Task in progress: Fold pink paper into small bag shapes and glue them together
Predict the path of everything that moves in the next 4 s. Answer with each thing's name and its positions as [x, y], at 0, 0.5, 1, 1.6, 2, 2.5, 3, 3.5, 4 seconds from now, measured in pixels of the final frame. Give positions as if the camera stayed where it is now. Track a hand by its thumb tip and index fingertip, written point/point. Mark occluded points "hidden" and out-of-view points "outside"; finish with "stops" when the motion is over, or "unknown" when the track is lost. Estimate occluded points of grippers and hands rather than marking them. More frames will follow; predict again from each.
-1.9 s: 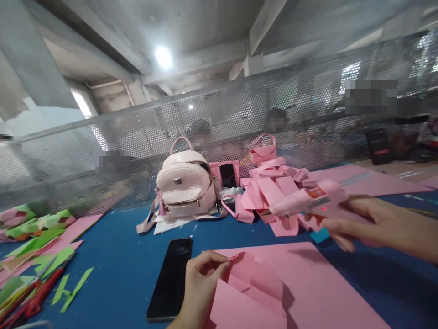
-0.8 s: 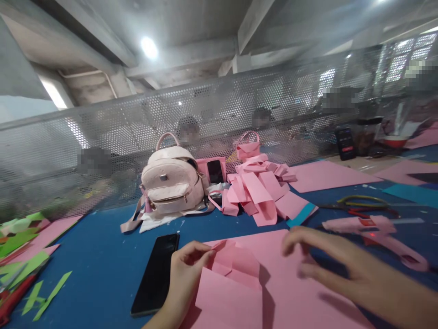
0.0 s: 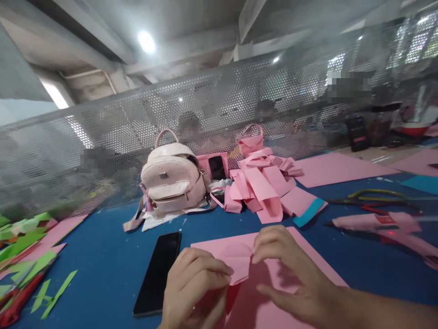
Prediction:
folded pink paper bag: [234, 268] [225, 270] [225, 273] [226, 274] [226, 276] [226, 278] [227, 281] [228, 285] [230, 298]
left hand: [220, 275]/[232, 289] [213, 257]/[215, 267] [214, 260]/[217, 266] [215, 261]/[218, 265] [216, 264]/[218, 266] [219, 265]/[221, 268] [219, 269]/[223, 272] [219, 270]/[225, 275] [215, 273]/[226, 288]
right hand: [258, 284]/[255, 262] [232, 263]/[233, 255] [235, 254]/[238, 258] [236, 256]/[238, 259] [235, 258]/[239, 262] [235, 259]/[239, 264] [237, 262]/[239, 269] [238, 262]/[238, 269] [241, 269]/[242, 278]

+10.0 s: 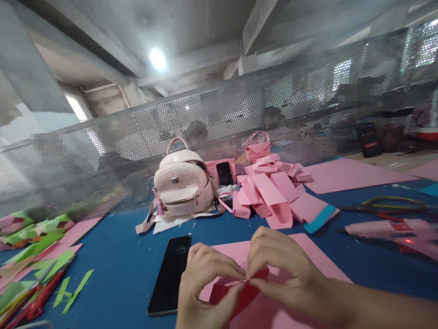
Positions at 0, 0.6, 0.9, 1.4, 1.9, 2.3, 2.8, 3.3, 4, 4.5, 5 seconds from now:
folded pink paper bag: [245, 294] [239, 294] [240, 301] [240, 303] [239, 303] [239, 303] [239, 297] [241, 295] [242, 292] stops
left hand: [240, 275]/[245, 283] [227, 271]/[245, 280] [240, 267]/[240, 282] [249, 279]/[242, 289] [245, 271]/[239, 286] [231, 260]/[229, 282] [230, 255]/[230, 273] [236, 270]/[227, 278] [241, 272]/[238, 279] unknown
right hand: [248, 276]/[253, 282] [248, 277]/[253, 283] [248, 279]/[253, 286] [248, 281]/[253, 290] [250, 281]/[254, 291] [250, 283]/[254, 291] [250, 276]/[253, 286] [249, 273]/[253, 282] [249, 269]/[251, 276] [250, 263]/[256, 270] [250, 264]/[255, 272]

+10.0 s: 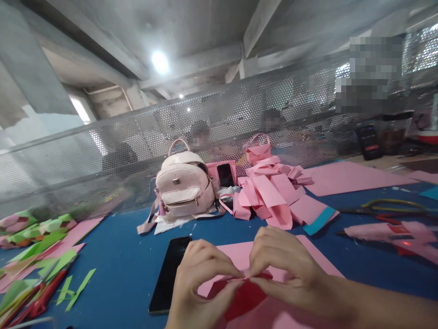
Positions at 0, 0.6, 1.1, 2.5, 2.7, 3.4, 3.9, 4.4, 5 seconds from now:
left hand: [239, 273]/[243, 279] [242, 276]/[247, 280] [242, 278]/[248, 278] [242, 276]/[245, 280] [238, 273]/[244, 278] [239, 272]/[242, 278] [239, 271]/[242, 276] [242, 274]/[246, 278] [245, 281]/[252, 285]

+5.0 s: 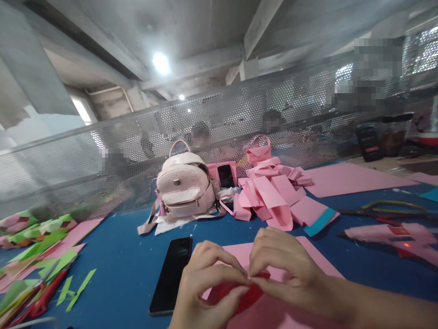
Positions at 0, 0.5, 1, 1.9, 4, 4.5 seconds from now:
folded pink paper bag: [248, 295] [248, 296] [247, 297] [244, 292] [243, 275] [241, 278]
left hand: [245, 282]/[252, 285] [242, 278]/[247, 284] [240, 279]/[244, 285] [233, 268]/[234, 280] unknown
right hand: [250, 273]/[255, 281] [249, 275]/[254, 282] [249, 275]/[254, 282] [250, 272]/[251, 279] [252, 247]/[257, 254] [253, 249]/[257, 257]

